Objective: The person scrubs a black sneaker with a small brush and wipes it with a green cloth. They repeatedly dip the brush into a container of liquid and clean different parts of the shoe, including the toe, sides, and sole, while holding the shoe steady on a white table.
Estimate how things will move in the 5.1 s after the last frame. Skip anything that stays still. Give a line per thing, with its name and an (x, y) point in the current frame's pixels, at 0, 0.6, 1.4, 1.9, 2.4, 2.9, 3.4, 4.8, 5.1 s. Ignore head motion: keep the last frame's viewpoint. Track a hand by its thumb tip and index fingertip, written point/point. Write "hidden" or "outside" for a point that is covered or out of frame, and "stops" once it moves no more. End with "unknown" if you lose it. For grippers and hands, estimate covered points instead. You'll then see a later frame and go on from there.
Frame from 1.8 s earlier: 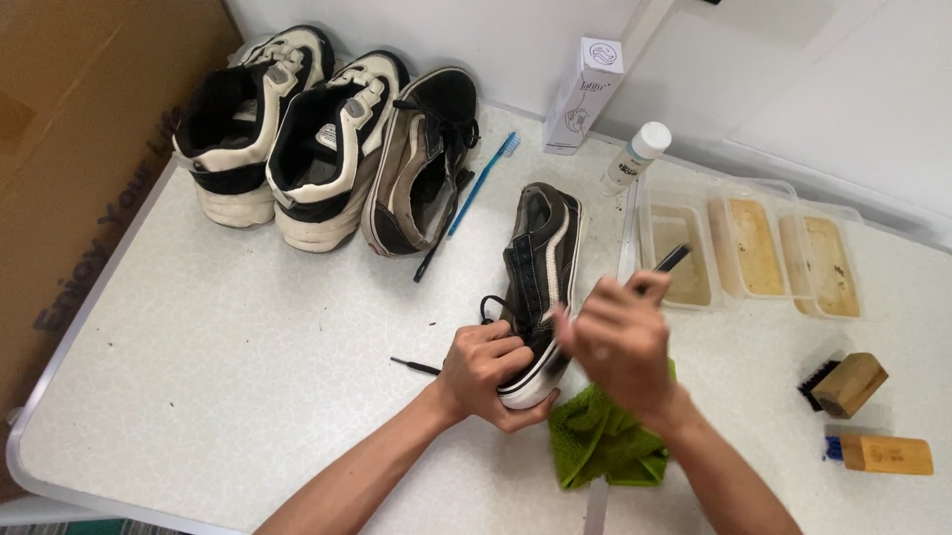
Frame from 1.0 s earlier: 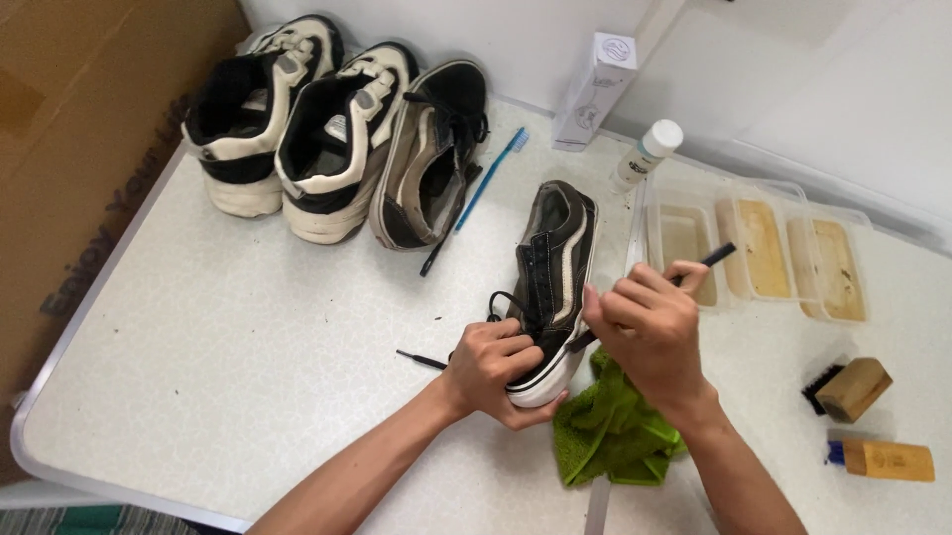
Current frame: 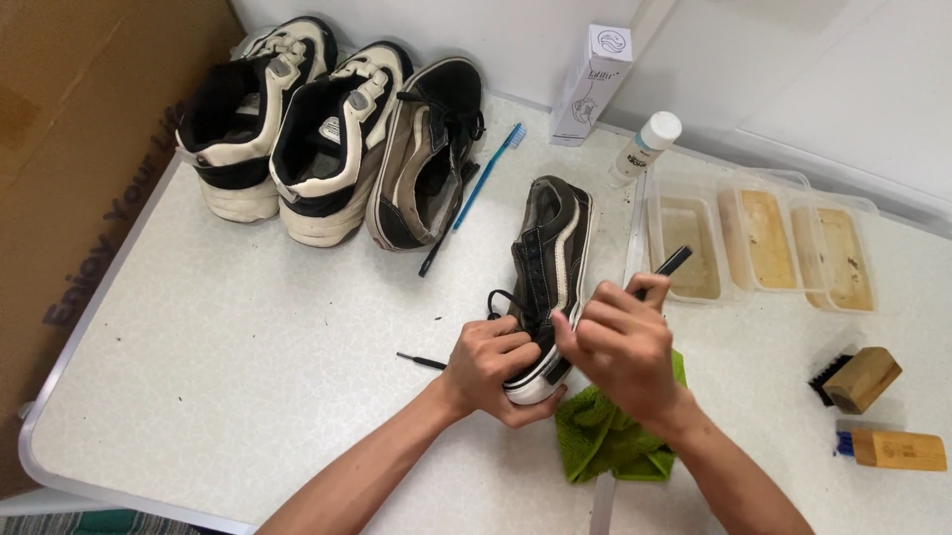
small black long-handled brush: (632, 299) (680, 273) (678, 282) (676, 282) (699, 304) (687, 282) (710, 293) stops
green cloth: (613, 431) (613, 431) (613, 431) (613, 431) (613, 431) (613, 431) (632, 431) (639, 385) (633, 384)
right hand: (550, 312)/(576, 353) (640, 229)/(625, 272) (677, 288)/(672, 269) (684, 285)/(675, 272) (705, 288)/(695, 264) (664, 290)/(675, 270) (602, 348)/(587, 331) (643, 326)/(606, 271) (553, 352)/(568, 278)

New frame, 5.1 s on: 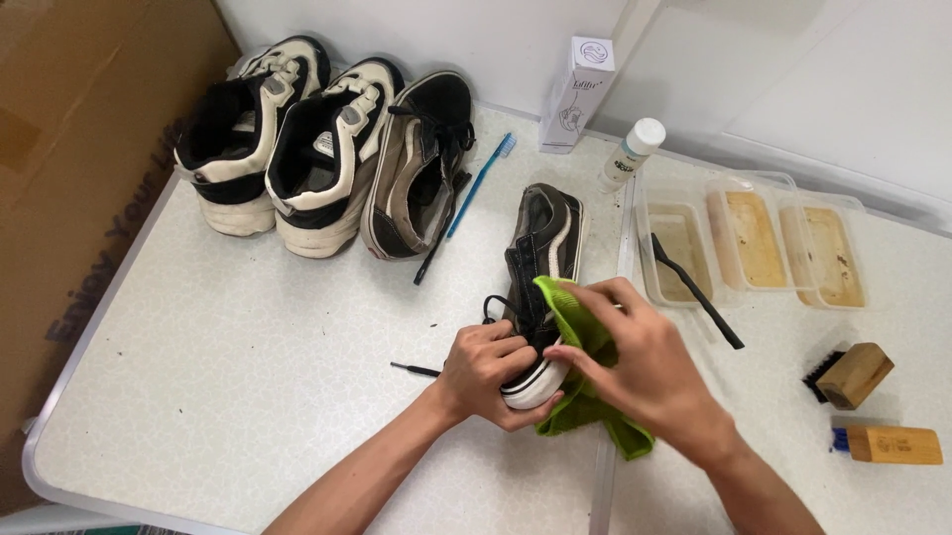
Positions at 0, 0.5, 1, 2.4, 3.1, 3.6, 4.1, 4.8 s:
small black long-handled brush: (698, 293) (698, 293) (698, 293) (698, 293) (698, 293) (698, 293) (698, 293) (683, 275)
green cloth: (592, 372) (594, 359) (612, 382) (626, 379) (628, 372) (631, 367) (604, 379) (624, 388)
left hand: (559, 391)/(523, 374) (563, 398)/(521, 379) (553, 405)/(518, 376) (557, 413)/(514, 379) (550, 396)/(508, 379) (529, 381)/(505, 373) (546, 378)/(509, 370) (555, 374)/(513, 367)
right hand: (546, 354)/(558, 281) (582, 363)/(573, 301) (516, 427)/(534, 367) (523, 412)/(515, 397) (571, 405)/(544, 412) (534, 404)/(526, 406) (554, 373)/(563, 377) (681, 269)/(690, 257)

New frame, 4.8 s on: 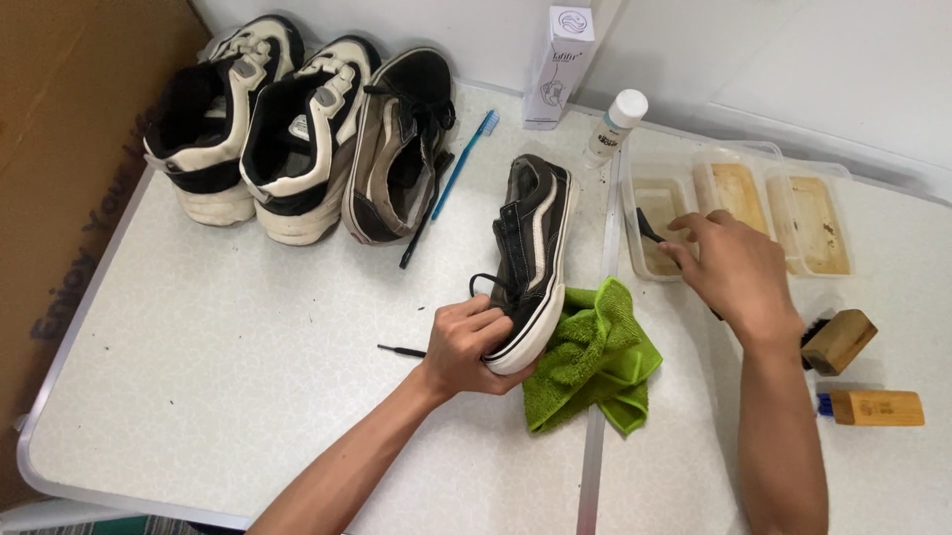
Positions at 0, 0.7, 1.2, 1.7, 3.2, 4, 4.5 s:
small black long-handled brush: (665, 248) (663, 281) (591, 330) (608, 299) (603, 304) stops
right hand: (664, 242)/(672, 231) (615, 312)/(617, 287) (531, 352)/(559, 375) (549, 321)/(565, 342) (543, 335)/(566, 359) (526, 340)/(550, 360) (527, 310)/(545, 340)

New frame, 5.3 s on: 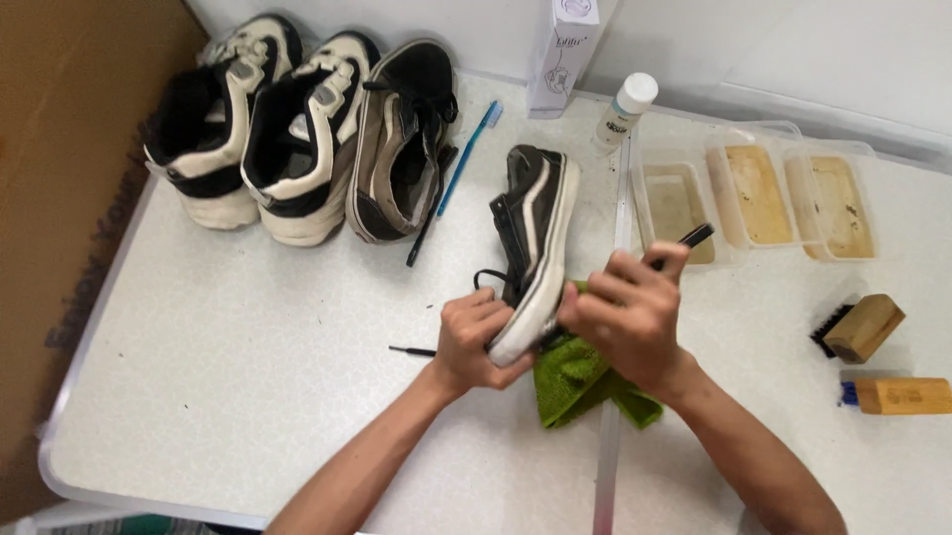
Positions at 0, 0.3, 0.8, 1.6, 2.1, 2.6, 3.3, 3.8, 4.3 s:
black sneaker with white stripe: (534, 253) (534, 254) (537, 256) (536, 256) (538, 256) (537, 255) (538, 266) (541, 269) (543, 273)
small black long-handled brush: (632, 279) (631, 285) (608, 303) (625, 290) (638, 271) (600, 310) (626, 261) (630, 251) (758, 225)
left hand: (540, 350)/(501, 342) (546, 352)/(504, 344) (549, 356)/(507, 348) (545, 357)/(507, 346) (549, 359)/(511, 345) (543, 358)/(507, 344) (552, 375)/(507, 361) (560, 380)/(528, 343) (550, 379)/(535, 341)
right hand: (567, 282)/(581, 316) (567, 281)/(592, 323) (542, 308)/(567, 342) (561, 290)/(585, 327) (577, 266)/(595, 302) (539, 319)/(561, 350) (576, 251)/(604, 290) (578, 232)/(615, 265) (697, 216)/(702, 224)

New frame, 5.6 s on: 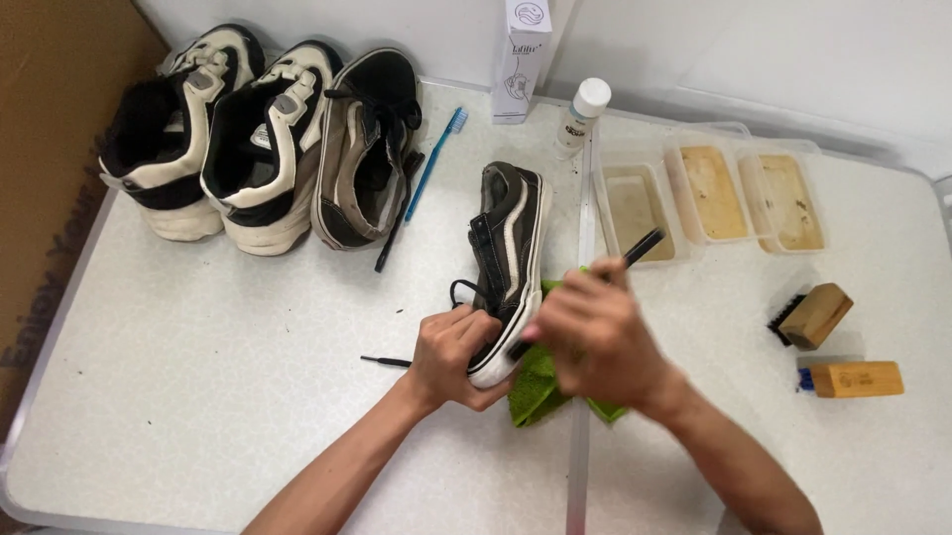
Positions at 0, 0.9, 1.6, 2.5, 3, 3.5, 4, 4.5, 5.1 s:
small black long-handled brush: (589, 291) (589, 311) (613, 280) (644, 325) stops
left hand: (520, 377)/(493, 345) (527, 375)/(499, 358) (515, 365)/(478, 343) (532, 368)/(491, 351) (531, 370)/(488, 348) (527, 369)/(488, 350) (517, 357)/(486, 341) (523, 373)/(488, 345) (521, 369)/(487, 350)
right hand: (524, 322)/(549, 343) (545, 349)/(532, 373) (550, 293)/(565, 314) (584, 316)/(588, 301) (564, 286)/(571, 285) (571, 277)/(566, 266) (522, 360)/(499, 339) (551, 405)/(507, 396) (592, 341)/(554, 350)

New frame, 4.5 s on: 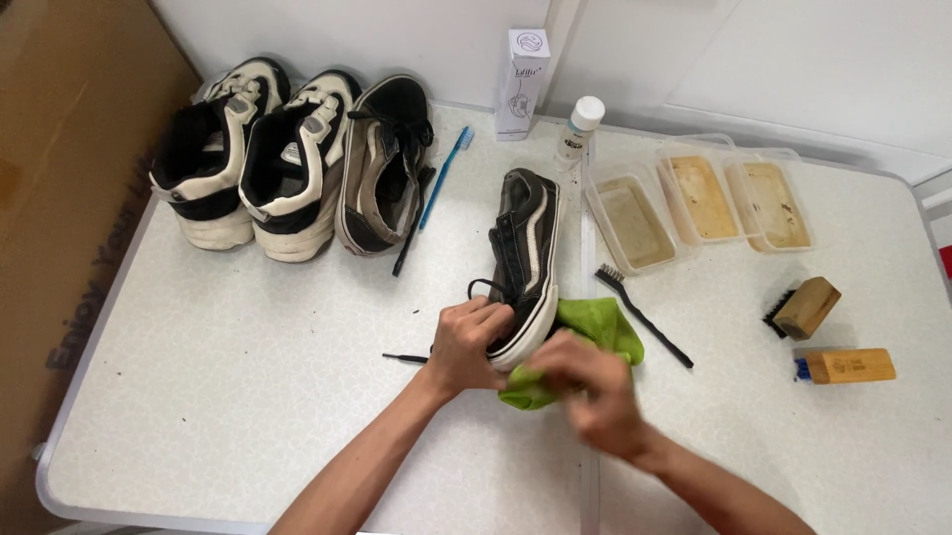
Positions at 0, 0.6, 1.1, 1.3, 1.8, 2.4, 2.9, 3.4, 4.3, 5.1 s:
black sneaker with white stripe: (524, 266) (523, 266) (529, 266) (532, 267) (532, 266) (527, 263) (514, 261) (513, 285) (524, 283) (504, 281)
green cloth: (580, 342) (575, 353) (570, 348) (577, 345) (577, 348) (563, 361) (560, 355) (579, 336) (598, 342) (570, 349)
left hand: (536, 362)/(503, 337) (534, 360)/(501, 342) (535, 360)/(515, 339) (528, 353)/(516, 343) (522, 350)/(513, 341) (548, 355)/(503, 337) (504, 314)/(506, 314) (511, 294)/(487, 306) (551, 241)/(535, 254) (528, 237)/(519, 232)
right hand: (564, 387)/(523, 376) (599, 326)/(565, 333) (552, 370)/(551, 340) (514, 375)/(531, 361) (522, 377)/(524, 365) (558, 300)/(551, 298) (529, 333)/(538, 297) (530, 363)/(522, 369) (553, 359)/(537, 364) (647, 322)/(650, 312)

